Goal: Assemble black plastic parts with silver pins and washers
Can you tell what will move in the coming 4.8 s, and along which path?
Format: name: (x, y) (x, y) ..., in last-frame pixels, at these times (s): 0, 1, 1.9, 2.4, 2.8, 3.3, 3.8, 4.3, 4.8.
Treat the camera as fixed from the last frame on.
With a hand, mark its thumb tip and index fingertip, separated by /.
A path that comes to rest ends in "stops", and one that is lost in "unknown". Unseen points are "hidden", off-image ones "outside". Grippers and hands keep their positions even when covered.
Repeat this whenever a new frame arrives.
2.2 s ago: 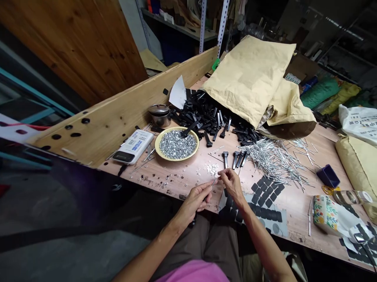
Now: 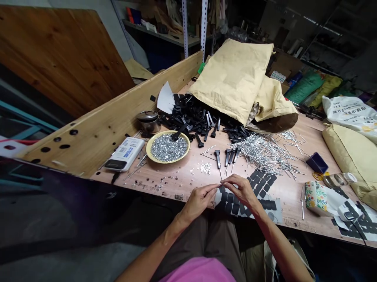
black plastic part with silver pin: (213, 189) (218, 190) (223, 192) (224, 194) (225, 194) (226, 189) (232, 193) hidden hidden
left hand: (217, 189)/(223, 185) (223, 191)/(226, 189) (227, 193)/(232, 191) (227, 194)/(231, 193) (226, 194)/(232, 192) (232, 184)/(231, 183) (237, 187)/(234, 186) (223, 163)/(217, 161) (221, 162)/(220, 164)
right hand: (223, 183)/(218, 185) (226, 185)/(224, 187) (233, 189)/(229, 189) (233, 192)/(229, 191) (230, 189)/(230, 192) (234, 186)/(226, 189) (235, 191)/(231, 192) (269, 181)/(268, 185) (262, 188)/(260, 193)

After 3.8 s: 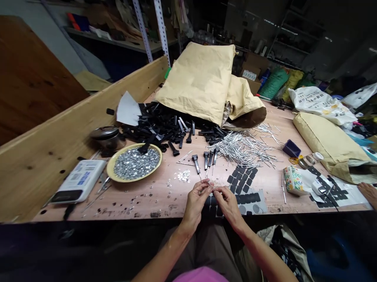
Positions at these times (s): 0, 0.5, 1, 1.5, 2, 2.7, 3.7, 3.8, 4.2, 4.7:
black plastic part with silver pin: (196, 164) (196, 164) (197, 159) (204, 189) (208, 210) (200, 213) (181, 193) (183, 193) (189, 195) (196, 222)
left hand: (214, 186)/(213, 186) (200, 166)/(195, 165) (199, 165)/(198, 167) (216, 176)/(213, 179) (216, 197)/(212, 184) (210, 199)/(210, 195) (189, 184)/(192, 180) (190, 184)/(194, 180) (195, 191)/(199, 184) (204, 221)/(209, 219)
right hand: (214, 191)/(211, 193) (251, 174)/(250, 178) (245, 182)/(244, 187) (246, 179)/(247, 184) (256, 189)/(255, 190) (244, 200)/(240, 196) (192, 173)/(192, 178) (191, 174)/(192, 179) (196, 184)/(197, 184) (206, 218)/(204, 212)

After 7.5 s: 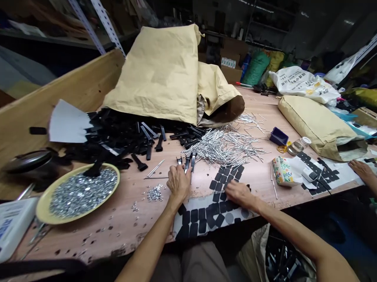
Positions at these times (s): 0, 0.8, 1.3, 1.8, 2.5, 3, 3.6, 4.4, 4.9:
black plastic part with silver pin: (187, 164) (183, 161) (182, 213) (180, 235) (130, 248) (119, 239) (173, 262) outside (187, 281)
left hand: (190, 168)/(184, 166) (182, 167)/(184, 168) (187, 196)/(180, 184) (189, 209)/(189, 208) (139, 227)/(149, 214) (125, 221)/(144, 208) (182, 256)/(182, 250) outside/(188, 281) outside/(195, 269)
right hand: (227, 185)/(229, 188) (231, 181)/(232, 185) (224, 199)/(227, 202) (259, 216)/(257, 217) (168, 186)/(169, 187) (152, 188)/(153, 194) (184, 247)/(183, 247) outside (193, 274)/(190, 274)

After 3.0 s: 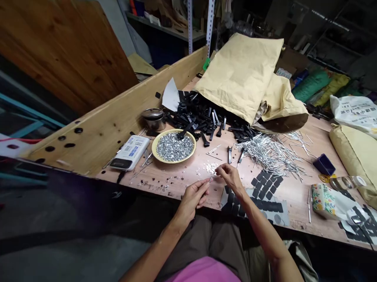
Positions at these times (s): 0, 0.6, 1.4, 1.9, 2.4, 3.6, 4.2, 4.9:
black plastic part with silver pin: (200, 194) (236, 232) (232, 260) (239, 252) hidden hidden hidden hidden
open paper sack of black parts: (286, 265) (286, 265) (286, 265) (286, 265) (286, 265) outside (268, 272) (272, 278)
left hand: (214, 184)/(214, 180) (243, 229)/(239, 225) (242, 269)/(232, 251) (250, 257)/(242, 245) (229, 199)/(225, 198) (277, 259)/(270, 268) (267, 249)/(266, 253) (271, 254)/(267, 250)
right hand: (218, 168)/(216, 172) (247, 223)/(242, 223) (245, 255)/(237, 252) (243, 247)/(238, 246) (264, 212)/(260, 203) outside outside (299, 257)/(296, 262)

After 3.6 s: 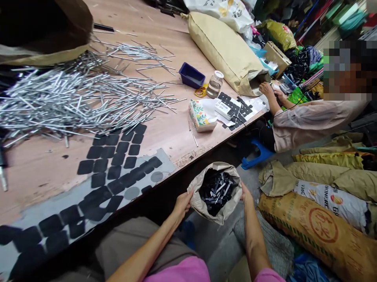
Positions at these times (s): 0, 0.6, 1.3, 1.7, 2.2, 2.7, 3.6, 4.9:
open paper sack of black parts: (216, 192) (205, 194) (209, 195) (209, 194) (206, 194) (208, 200) (211, 210) (215, 197)
left hand: (197, 185)/(195, 196) (180, 191)/(184, 193) (184, 192)/(185, 189) (181, 198)/(187, 187) (172, 197)/(166, 194) (175, 208)/(176, 198) (178, 193)/(179, 192) (165, 195)/(165, 205)
right hand: (237, 178)/(232, 181) (230, 184)/(227, 186) (220, 162)/(220, 167) (233, 159)/(233, 160) (234, 173)/(235, 172) (234, 214)/(234, 211) (249, 223)/(247, 223) (204, 182)/(203, 174)

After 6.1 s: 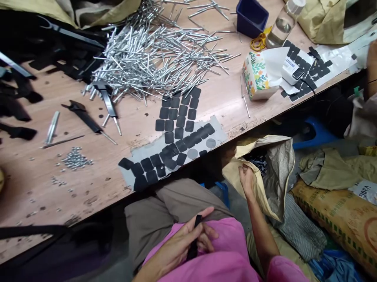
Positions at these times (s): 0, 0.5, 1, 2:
black plastic part with silver pin: (194, 238) (120, 194) (110, 197) (101, 198)
left hand: (204, 223)/(214, 208) (129, 187)/(128, 176) (114, 193)/(103, 182) (104, 194)/(96, 181)
right hand: (240, 166)/(241, 164) (229, 169)/(231, 158) (214, 172)/(214, 163) (174, 201)/(173, 199)

